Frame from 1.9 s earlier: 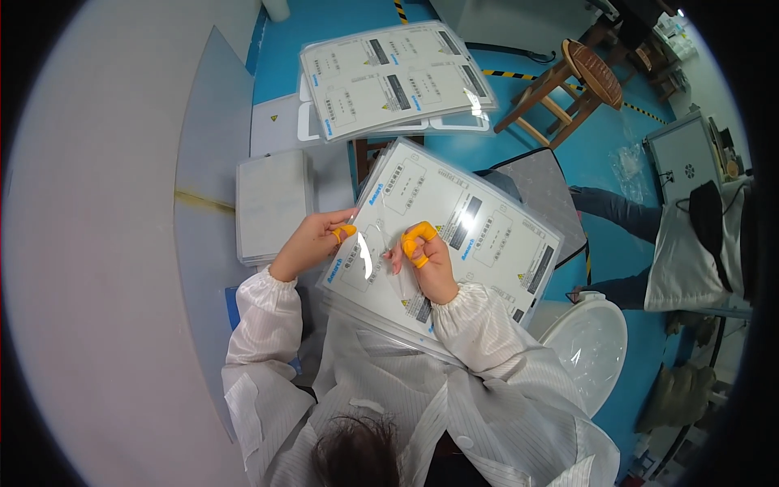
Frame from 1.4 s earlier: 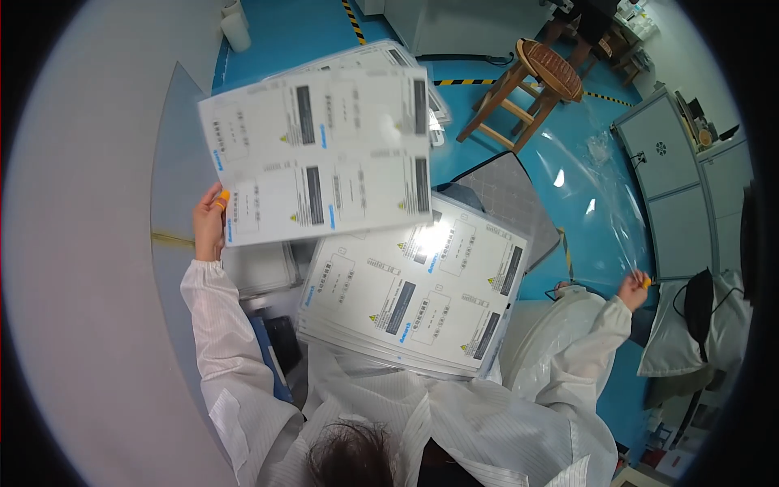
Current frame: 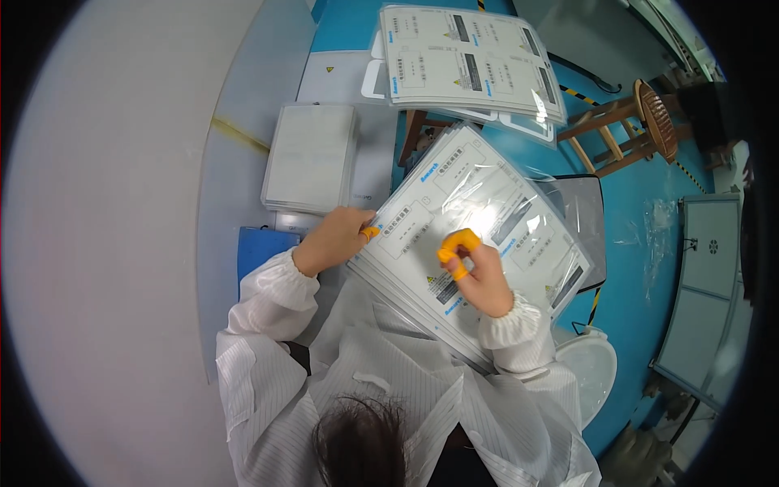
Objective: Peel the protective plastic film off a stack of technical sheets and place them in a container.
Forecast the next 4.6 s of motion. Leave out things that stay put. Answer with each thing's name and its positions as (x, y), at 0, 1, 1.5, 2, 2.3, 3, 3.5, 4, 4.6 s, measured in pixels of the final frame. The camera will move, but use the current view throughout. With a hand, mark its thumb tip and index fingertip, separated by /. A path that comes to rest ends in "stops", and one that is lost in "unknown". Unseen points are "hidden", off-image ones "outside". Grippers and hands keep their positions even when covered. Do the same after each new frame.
clear plastic film: (505, 219) (497, 246) (496, 245) (489, 245) (489, 247) (491, 248) stops
left hand: (364, 230)/(373, 216) (341, 257)/(369, 230) (356, 241)/(374, 233) (365, 242)/(382, 231) (365, 244)/(380, 235) (368, 244)/(382, 238) (370, 245)/(384, 241) (371, 239)/(388, 222) (360, 238)/(385, 215)
right hand: (446, 260)/(450, 249) (405, 266)/(409, 256) (395, 271)/(404, 256) (379, 267)/(398, 250) (375, 273)/(391, 259) (383, 272)/(393, 261) (381, 274)/(391, 264) (392, 264)/(396, 255) (385, 263)/(397, 258)

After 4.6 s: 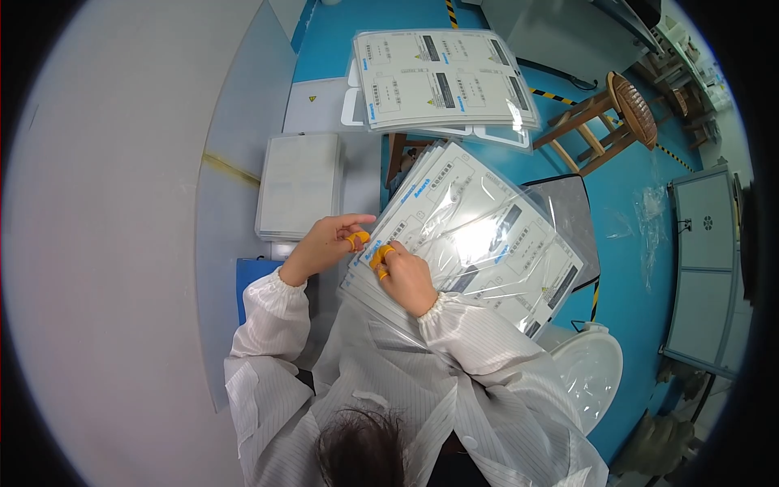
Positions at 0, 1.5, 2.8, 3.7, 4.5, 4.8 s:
printed label sheet: (470, 243) (474, 256) (424, 78) (413, 71) (421, 74) (421, 74)
clear plastic film: (484, 243) (514, 238) (617, 326) (552, 292) (531, 277) (505, 270)
left hand: (352, 244)/(374, 221) (397, 224)/(413, 211) (333, 71)/(328, 68) (331, 78)/(329, 74) (331, 163)/(344, 154) (316, 261)/(329, 249)
right hand: (379, 267)/(390, 262) (503, 237)/(488, 238) (675, 389)/(668, 374) (629, 358)/(608, 338) (541, 347)/(507, 330) (414, 271)/(405, 276)

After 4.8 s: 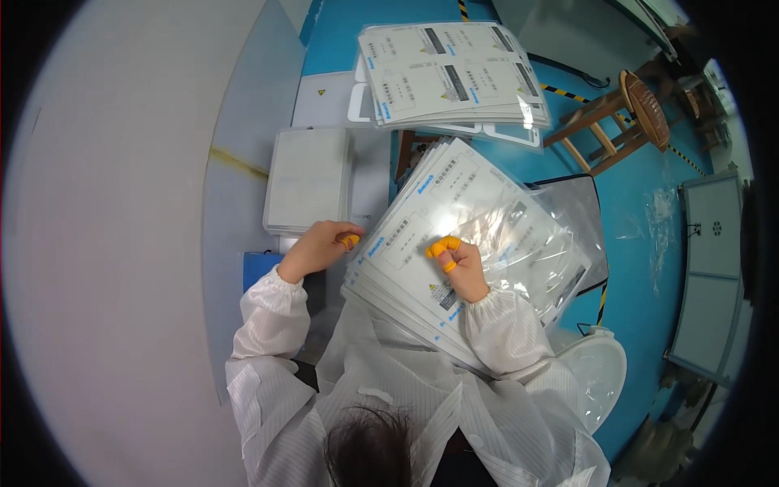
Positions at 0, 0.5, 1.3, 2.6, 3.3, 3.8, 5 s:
printed label sheet: (472, 243) (475, 238) (475, 234) (488, 238) (445, 61) (452, 67) (445, 74)
clear plastic film: (523, 253) (499, 252) (504, 247) (528, 243) (627, 306) (615, 306) (569, 393)
left hand: (350, 241)/(362, 231) (370, 239)/(376, 231) (372, 237)/(376, 231) (393, 225)/(412, 213) (349, 89)/(353, 77) (368, 81)/(360, 73) (361, 254)/(376, 218)
right hand: (441, 252)/(432, 257) (380, 266)/(392, 250) (396, 251)/(400, 241) (526, 232)/(501, 243) (652, 367)/(654, 360) (661, 350)/(659, 328) (581, 400)/(578, 395)

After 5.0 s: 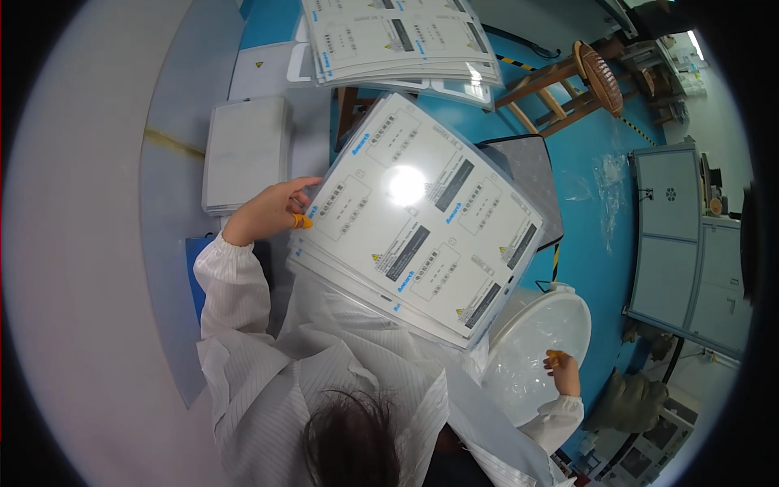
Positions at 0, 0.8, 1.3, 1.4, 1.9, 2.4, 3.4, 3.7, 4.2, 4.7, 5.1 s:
printed label sheet: (420, 217) (421, 203) (418, 202) (419, 201) (416, 202) (417, 204) (403, 202) (386, 40) stops
clear plastic film: hidden hidden hidden hidden hidden (412, 203) (431, 188) (599, 227) (590, 257) (476, 231) (436, 227)
left hand: (307, 223)/(320, 183) (307, 211)/(312, 201) (306, 207)/(313, 196) (306, 205)/(313, 192) (311, 205)/(316, 196) (312, 203)/(324, 193) (319, 148)/(326, 138) (269, 75)/(274, 64) (292, 53)/(283, 46) (287, 205)/(293, 196) (288, 231)/(305, 201)
right hand: (552, 359)/(547, 355) (323, 237)/(333, 222) (329, 227)/(340, 210) (328, 228)/(339, 211) (328, 230)/(337, 216) (335, 222)/(341, 211) (524, 203)/(518, 201) (613, 312)/(610, 311) (638, 353)/(634, 348) (412, 259)/(408, 256) (316, 262)/(325, 243)

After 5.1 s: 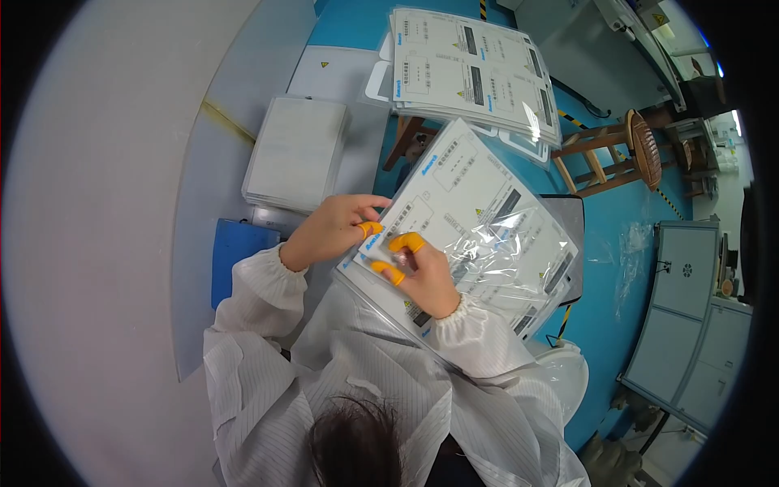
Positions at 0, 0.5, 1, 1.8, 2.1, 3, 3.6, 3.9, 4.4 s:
printed label sheet: (469, 231) (477, 234) (478, 237) (483, 231) (478, 232) (477, 106) (470, 68) (476, 71) (476, 71)
printed label sheet: hidden hidden hidden hidden hidden (500, 250) (500, 250) (500, 250) (475, 216)
clear plastic film: (505, 256) (500, 264) (500, 262) (520, 262) (536, 262) (621, 278) (591, 329) (579, 292) (508, 257)
left hand: (362, 229)/(385, 204) (376, 226)/(399, 202) (378, 229)/(399, 204) (379, 231)/(400, 212) (372, 229)/(390, 218) (375, 74)/(382, 69) (389, 59)/(378, 46) (409, 135)/(409, 124) (367, 202)/(375, 189)
right hand: (384, 266)/(397, 249) (377, 265)/(394, 246) (389, 257)/(397, 240) (406, 246)/(404, 234) (500, 227)/(492, 218) (629, 343)/(627, 345) (650, 375)/(649, 369) (550, 302)/(542, 283) (390, 213)/(394, 203)

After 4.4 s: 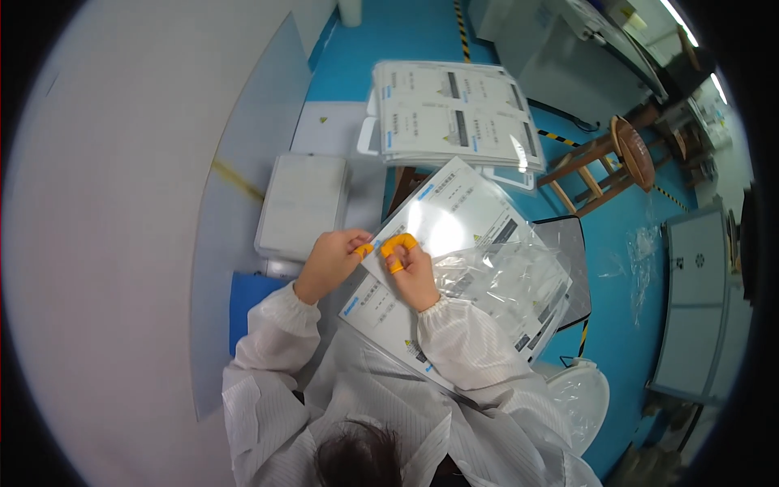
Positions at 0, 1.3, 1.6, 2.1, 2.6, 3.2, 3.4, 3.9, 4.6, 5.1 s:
printed label sheet: (465, 253) (483, 282) (488, 282) (494, 284) (503, 285) (504, 288) (508, 283) (520, 283) (459, 102) (455, 115)
clear plastic film: (499, 286) (493, 282) (493, 282) (495, 281) (503, 288) (507, 290) (520, 288) (523, 290) (596, 338) (616, 376)
left hand: (363, 253)/(369, 241) (363, 254)/(365, 250) (365, 252)/(366, 249) (368, 252)/(371, 251) (377, 255)/(381, 254) (371, 262)/(378, 253) (365, 266)/(371, 256) (403, 250)/(409, 237) (348, 128)/(354, 119) (368, 129)/(359, 114)
right hand: (385, 260)/(387, 251) (368, 281)/(383, 264) (370, 277)/(383, 261) (379, 278)/(387, 270) (388, 286)/(393, 278) (404, 276)/(401, 271) (455, 255)/(452, 256) (465, 253)/(456, 256) (628, 369)/(624, 369) (649, 376)/(646, 368)

